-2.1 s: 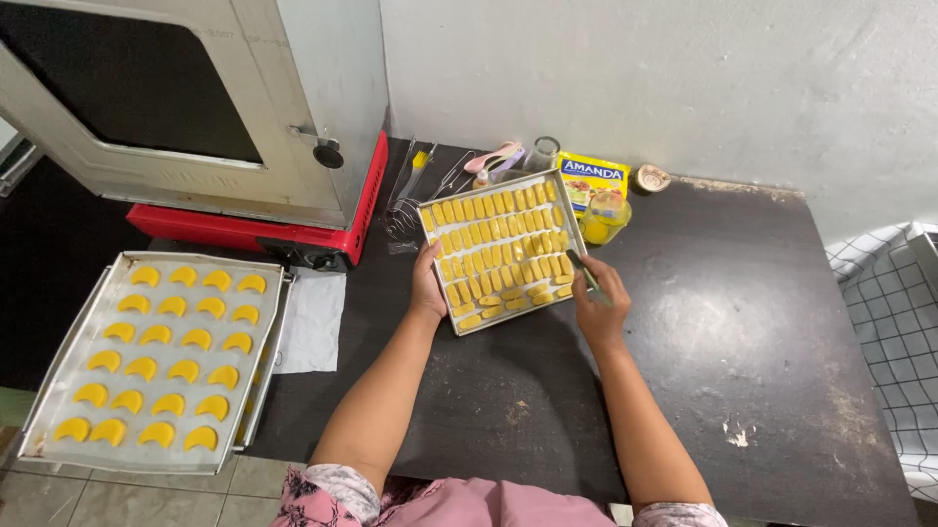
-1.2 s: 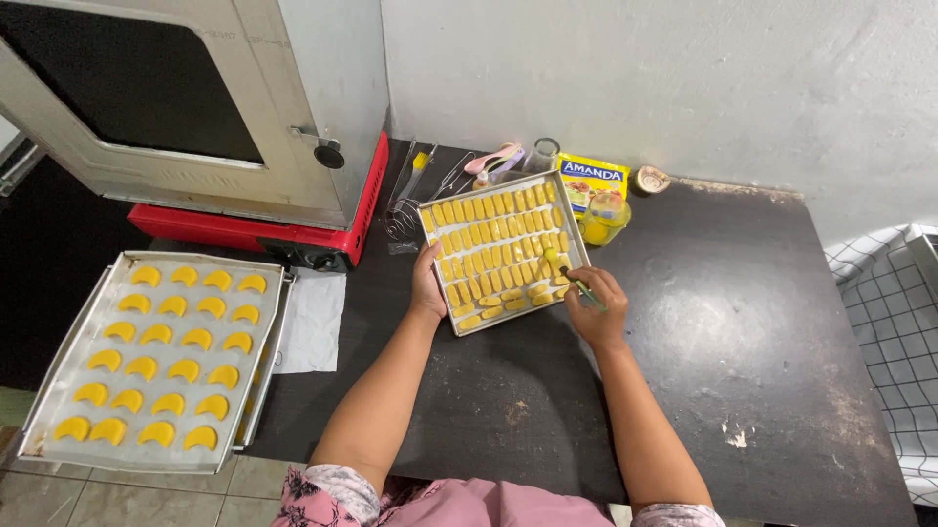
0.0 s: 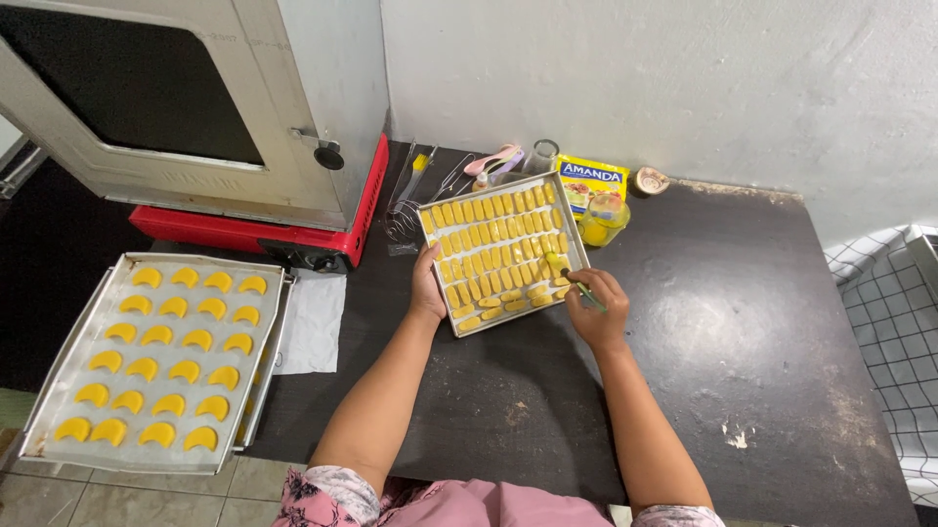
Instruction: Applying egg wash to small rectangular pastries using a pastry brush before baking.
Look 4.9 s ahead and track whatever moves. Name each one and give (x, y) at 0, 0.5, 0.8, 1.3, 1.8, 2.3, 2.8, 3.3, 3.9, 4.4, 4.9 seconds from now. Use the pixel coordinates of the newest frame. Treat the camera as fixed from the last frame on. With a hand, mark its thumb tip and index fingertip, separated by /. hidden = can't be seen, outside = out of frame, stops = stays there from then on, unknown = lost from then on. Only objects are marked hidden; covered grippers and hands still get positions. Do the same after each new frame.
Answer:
green-handled pastry brush: (575, 283) (628, 247) (634, 212) (626, 206) (619, 204) (629, 209) (631, 213) (651, 235) (584, 267) (587, 276) (579, 267)
right hand: (575, 284)/(573, 273) (629, 250)/(635, 245) (641, 205)/(646, 210) (625, 201)/(631, 205) (616, 203)/(623, 200) (630, 210)/(632, 206) (630, 214)/(634, 208) (658, 238)/(658, 229) (585, 271)/(589, 259) (590, 278)/(592, 269) (580, 272)/(584, 259)

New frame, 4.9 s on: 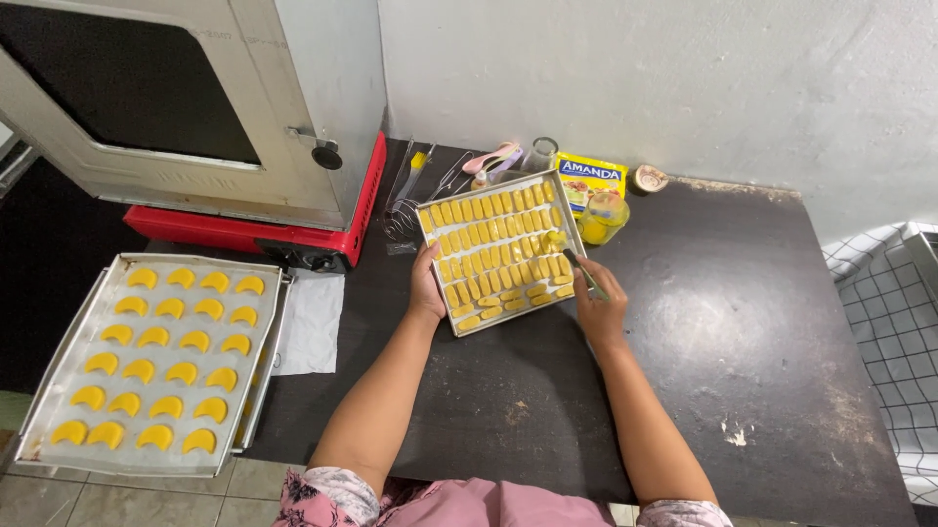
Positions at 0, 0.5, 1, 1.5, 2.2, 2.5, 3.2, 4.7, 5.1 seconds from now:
green-handled pastry brush: (577, 265) (589, 278) (586, 266) (593, 277) (595, 264) (595, 272) (588, 270) (589, 266) (585, 275)
right hand: (579, 270)/(582, 257) (592, 279)/(592, 270) (586, 272)/(589, 259) (596, 278)/(596, 269) (596, 267)/(597, 261) (595, 273)/(596, 269) (587, 273)/(592, 264) (589, 275)/(592, 261) (585, 282)/(585, 268)

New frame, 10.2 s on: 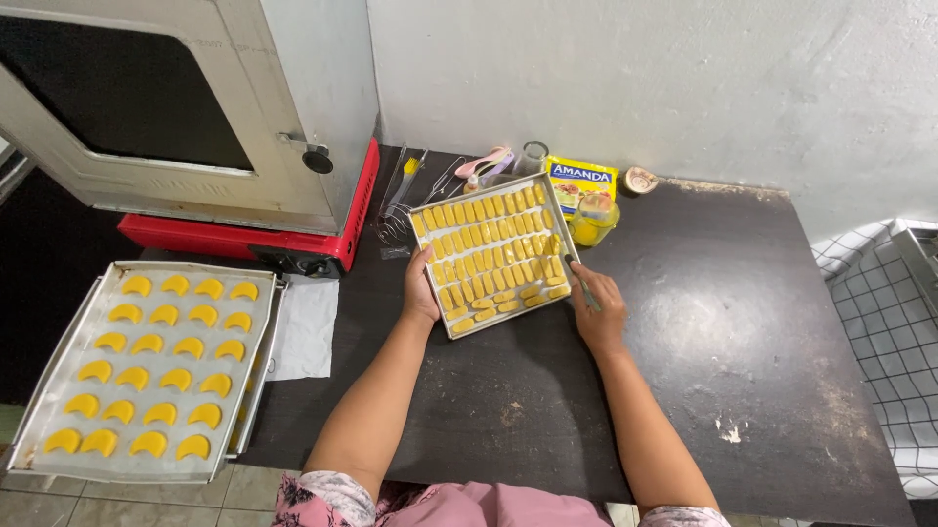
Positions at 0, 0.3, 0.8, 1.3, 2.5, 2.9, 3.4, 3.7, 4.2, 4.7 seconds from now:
square metal tray of rectangular pastries: (497, 255) (498, 256) (498, 254) (496, 259) (516, 293) stops
green-handled pastry brush: (576, 271) (580, 275) (593, 274) (656, 268) (678, 270) (649, 230) (622, 210) (624, 208) (617, 204) (649, 200)
left hand: (428, 247)/(440, 231) (428, 247)/(441, 231) (428, 247)/(440, 231) (420, 246)/(438, 237) (446, 258)/(462, 256) (451, 262)/(450, 241) (447, 263)/(452, 243) (441, 263)/(453, 246) stops
right hand: (575, 280)/(576, 264) (580, 282)/(577, 269) (602, 279)/(598, 270) (676, 276)/(667, 265) (696, 278)/(690, 266) (661, 229)/(657, 225) (623, 206)/(628, 208) (632, 203)/(633, 204) (624, 205)/(625, 201) (655, 202)/(654, 196)

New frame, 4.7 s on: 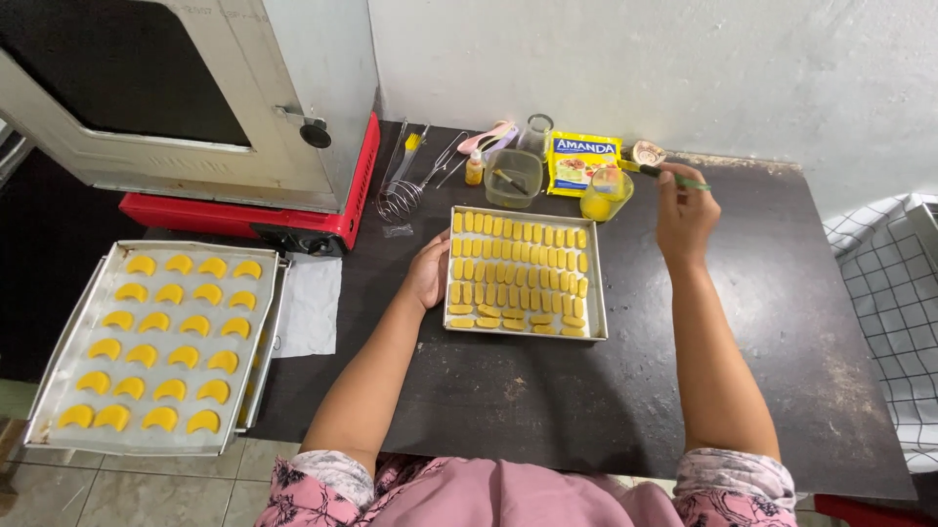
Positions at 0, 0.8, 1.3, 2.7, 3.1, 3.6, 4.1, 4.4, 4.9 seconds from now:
green-handled pastry brush: (660, 173) (492, 305) (480, 314) (478, 324) (482, 330) (477, 313) (482, 329) (490, 309) (478, 322)
right hand: (667, 174)/(665, 168) (491, 310)/(489, 295) (481, 323)/(478, 307) (482, 332)/(477, 317) (486, 334)/(480, 321) (483, 327)/(477, 308) (488, 332)/(481, 319) (492, 318)/(487, 301) (481, 332)/(474, 317)

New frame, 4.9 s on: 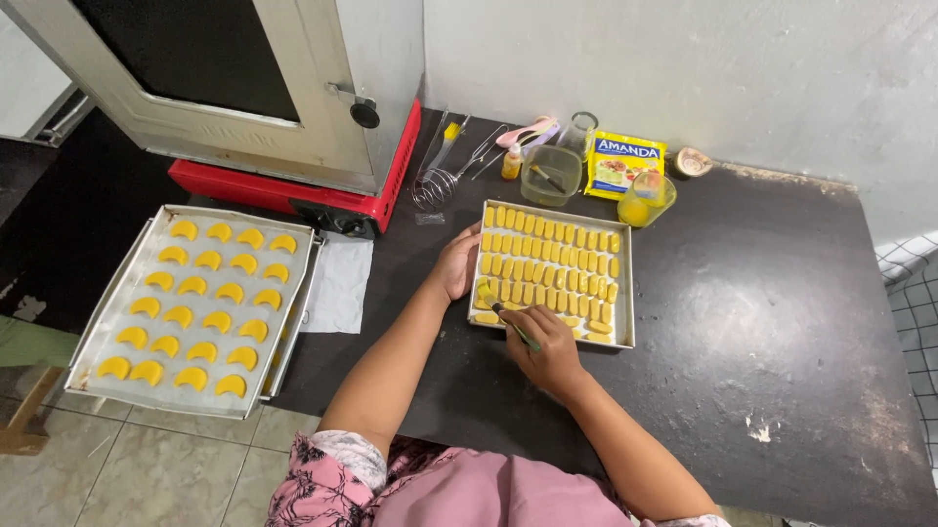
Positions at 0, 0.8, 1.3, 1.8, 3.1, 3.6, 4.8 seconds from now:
green-handled pastry brush: (509, 318) (537, 296) (526, 303) (518, 316) (518, 325) (528, 308) (599, 268)
right hand: (511, 328)/(505, 312) (535, 305)/(541, 294) (519, 306)/(521, 291) (512, 316)/(514, 306) (515, 325)/(515, 315) (524, 313)/(525, 297) (600, 272)/(608, 263)

